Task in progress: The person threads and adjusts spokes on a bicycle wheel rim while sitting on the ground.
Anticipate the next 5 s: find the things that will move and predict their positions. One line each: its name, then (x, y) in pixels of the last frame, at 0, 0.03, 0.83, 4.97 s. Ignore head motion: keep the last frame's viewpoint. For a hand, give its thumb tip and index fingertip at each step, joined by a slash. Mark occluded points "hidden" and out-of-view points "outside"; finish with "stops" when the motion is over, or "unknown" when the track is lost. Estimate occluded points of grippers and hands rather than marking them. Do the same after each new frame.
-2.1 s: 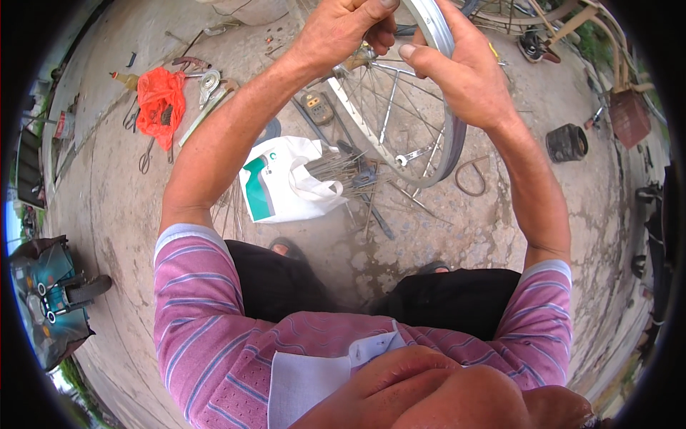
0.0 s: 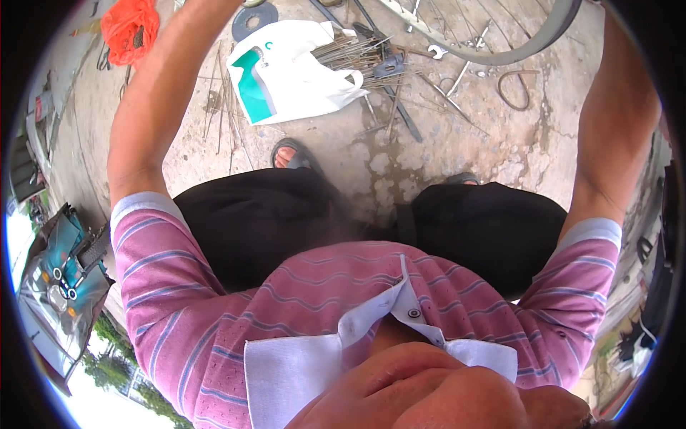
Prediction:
silver spoked bicycle wheel: (472, 13) (503, 27) outside hidden
right hand: (569, 12)/outside (573, 25)/(577, 7) (549, 53)/(554, 39) unknown

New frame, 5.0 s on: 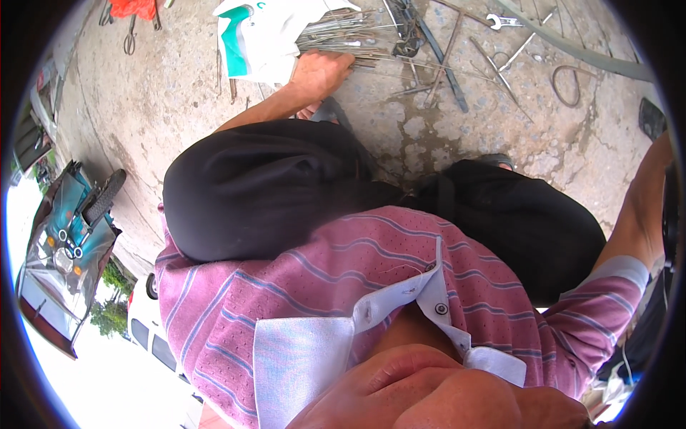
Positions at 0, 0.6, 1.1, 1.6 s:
left hand: (347, 69)/(346, 64) (374, 38)/(379, 32) unknown

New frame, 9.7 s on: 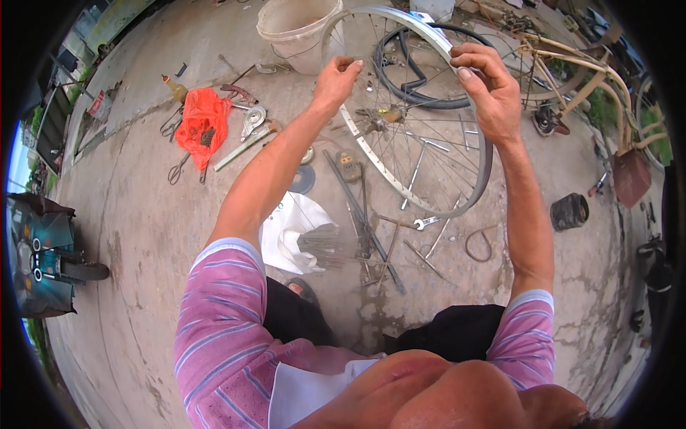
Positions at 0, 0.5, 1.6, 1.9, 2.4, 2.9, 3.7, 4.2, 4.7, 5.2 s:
silver spoked bicycle wheel: (405, 112) (403, 114) (413, 123) (416, 127) (414, 122) (403, 113) (398, 114) (399, 114) (408, 131) (411, 131)
single thin metal spoke: (360, 82) (367, 87) (397, 127) (401, 121) (447, 161) (438, 164) (427, 159) (431, 162) (416, 107) (387, 94)
left hand: (361, 64)/(352, 61) (368, 75)/(358, 66) (393, 123)/(393, 107) (395, 113)/(390, 104) (436, 161)/(445, 152) (427, 160)/(437, 155) (419, 156)/(424, 149) (422, 158)/(429, 152) (414, 100)/(416, 100) (390, 72)/(395, 76)
right hand: (461, 71)/(454, 63) (464, 70)/(456, 59) (470, 66)/(464, 61) (463, 65)/(459, 60) (463, 50)/(452, 44) (459, 50)/(448, 45) (448, 60)/(436, 42) (447, 54)/(433, 35) (459, 89)/(443, 72) (470, 87)/(458, 65)

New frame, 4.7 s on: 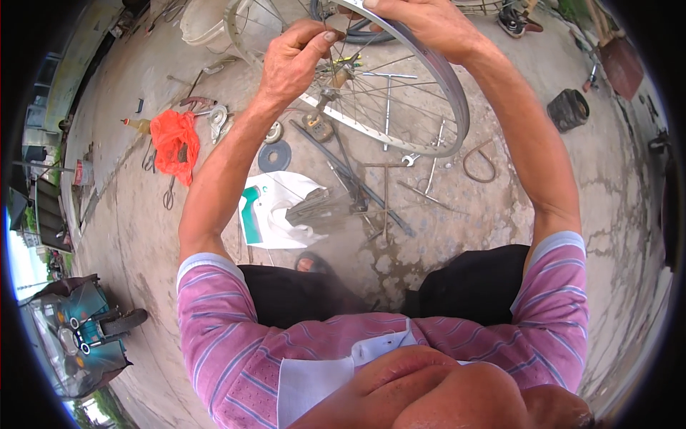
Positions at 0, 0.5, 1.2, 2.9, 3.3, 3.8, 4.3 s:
silver spoked bicycle wheel: (352, 70) (352, 69) (356, 72) hidden (440, 111) stops
single thin metal spoke: (339, 43) (306, 43) (296, 47) hidden hidden (292, 177) (339, 200)
left hand: (332, 36)/(337, 37) (297, 21)/(309, 23) (277, 17)/(289, 26) (318, 118)/(316, 119) (305, 213)/(296, 219) (302, 188)/(301, 192) (324, 222)/(322, 209)
right hand: (360, 4)/outside outside outside unknown

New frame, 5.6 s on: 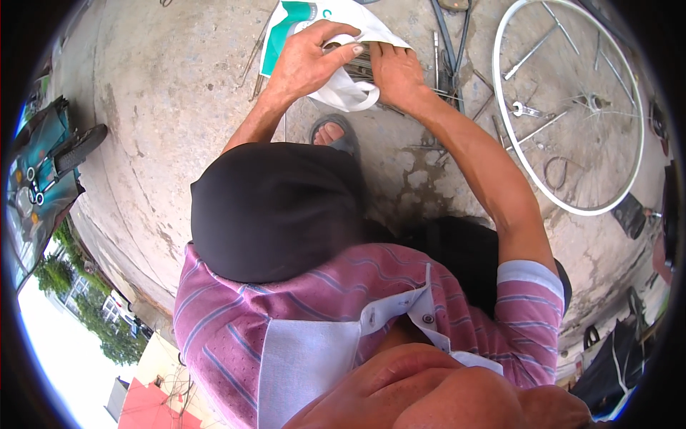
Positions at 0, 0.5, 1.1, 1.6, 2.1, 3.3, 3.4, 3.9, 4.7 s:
white and teal bag: (327, 51) (331, 49) (359, 39) (382, 18) (410, 20) (381, 29) (383, 29) (376, 29) (384, 30)
bundle of metal spokes: (362, 64) (396, 51) (414, 80) (428, 105) (440, 99) (419, 102) (420, 103) (432, 99) hidden
left hand: (355, 46)/(353, 32) (276, 56)/(264, 53) (271, 20)/(275, 21) outside (263, 12)/(267, 5) (232, 69)/(231, 65) (235, 69)/(230, 64) (291, 25)/(293, 25) (294, 8)/(304, 10)
right hand: (374, 73)/(376, 43) (371, 84)/(367, 64) (374, 82)/(375, 68) (392, 62)/(395, 43) (416, 47)/(419, 30) (404, 64)/(407, 46) (406, 63)/(409, 45) (411, 53)/(412, 34) (394, 99)/(386, 70)

